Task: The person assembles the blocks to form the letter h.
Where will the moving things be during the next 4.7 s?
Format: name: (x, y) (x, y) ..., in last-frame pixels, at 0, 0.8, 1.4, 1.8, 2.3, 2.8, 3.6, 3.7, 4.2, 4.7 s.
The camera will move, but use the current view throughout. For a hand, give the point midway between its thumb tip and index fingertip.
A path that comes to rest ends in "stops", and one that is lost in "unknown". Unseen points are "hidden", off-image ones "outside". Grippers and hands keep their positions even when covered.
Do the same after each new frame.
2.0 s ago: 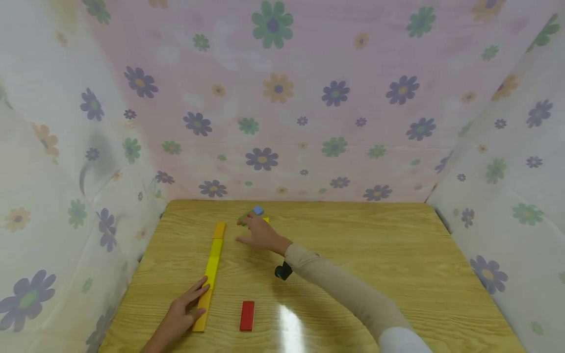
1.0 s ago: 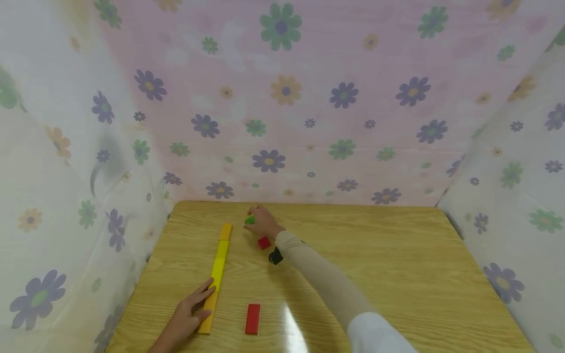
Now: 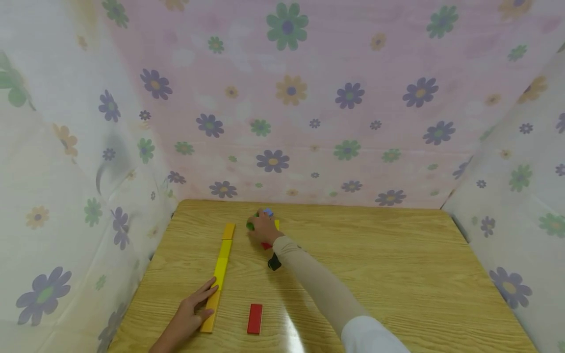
green rectangular block: (252, 225) (253, 227) (251, 226) (252, 227) (256, 232) (255, 238) (260, 253) (259, 255) (258, 264) (259, 271)
right hand: (251, 228) (253, 228) (252, 227) (253, 229) (257, 234) (256, 242) (261, 256) (260, 258) (260, 267) (261, 274)

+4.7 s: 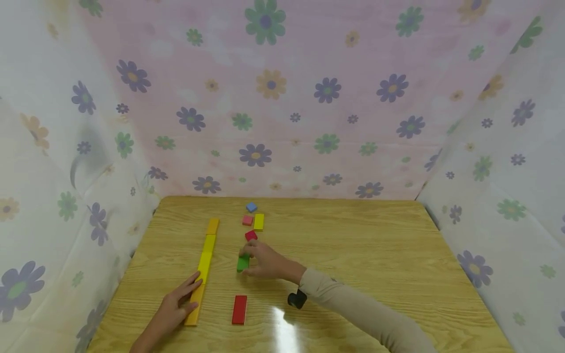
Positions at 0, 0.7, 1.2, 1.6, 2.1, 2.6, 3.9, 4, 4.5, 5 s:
green rectangular block: (243, 263) (244, 271) (243, 278) (243, 281) stops
right hand: (245, 266) (245, 275) (244, 281) (244, 285) (243, 289) (242, 290) (244, 280) (245, 277) (246, 271) (251, 261)

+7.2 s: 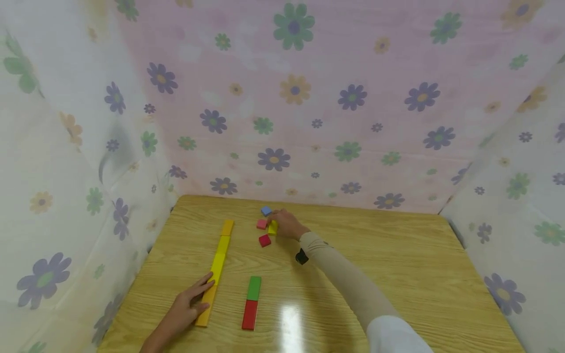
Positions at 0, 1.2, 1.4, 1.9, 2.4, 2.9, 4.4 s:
yellow rectangular block: (273, 228) (280, 229) (277, 231) (270, 237) (261, 243) (253, 250) (238, 259)
right hand: (275, 230) (287, 230) (285, 231) (276, 239) (267, 246) (260, 253) (244, 263)

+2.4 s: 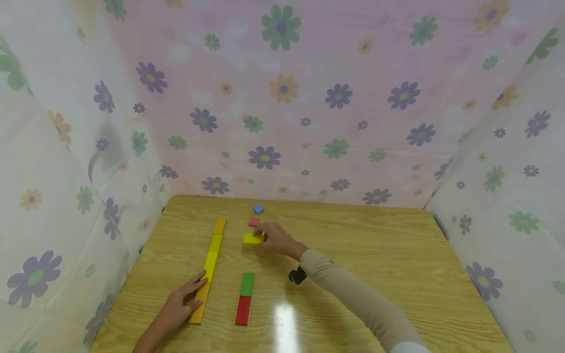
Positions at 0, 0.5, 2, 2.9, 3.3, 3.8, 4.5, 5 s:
yellow rectangular block: (253, 239) (245, 246) (230, 256) stops
right hand: (259, 243) (252, 250) (237, 260) (232, 263) (233, 259) (247, 245) (259, 240) (260, 241)

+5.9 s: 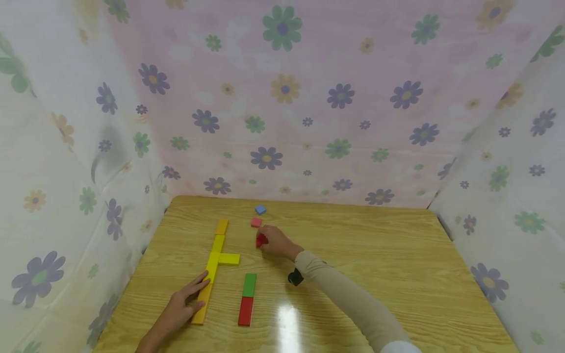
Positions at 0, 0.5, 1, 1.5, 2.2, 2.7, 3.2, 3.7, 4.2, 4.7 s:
dark red square block: (261, 240) (259, 244) (257, 248) (253, 253) (248, 257) (245, 258) stops
right hand: (263, 244) (261, 248) (257, 253) (253, 257) (249, 261) (247, 262) (246, 263) (249, 258) (256, 243) (258, 236)

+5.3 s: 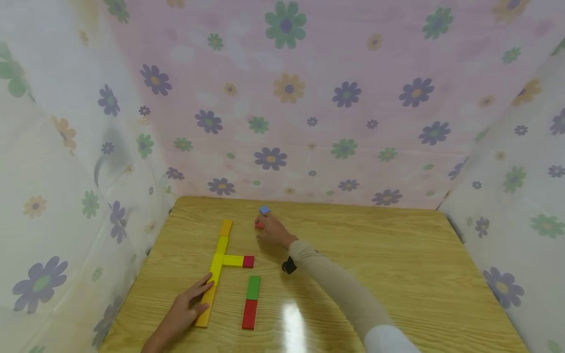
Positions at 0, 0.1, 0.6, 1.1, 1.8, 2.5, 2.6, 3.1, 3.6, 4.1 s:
pink square block: (260, 225) (260, 225) (260, 224) (260, 226) (265, 226) (266, 237) (266, 239) (266, 246) (264, 252) (260, 258)
right hand: (261, 231) (261, 230) (262, 226) (262, 228) (266, 228) (268, 239) (267, 241) (268, 248) (265, 254) (263, 261)

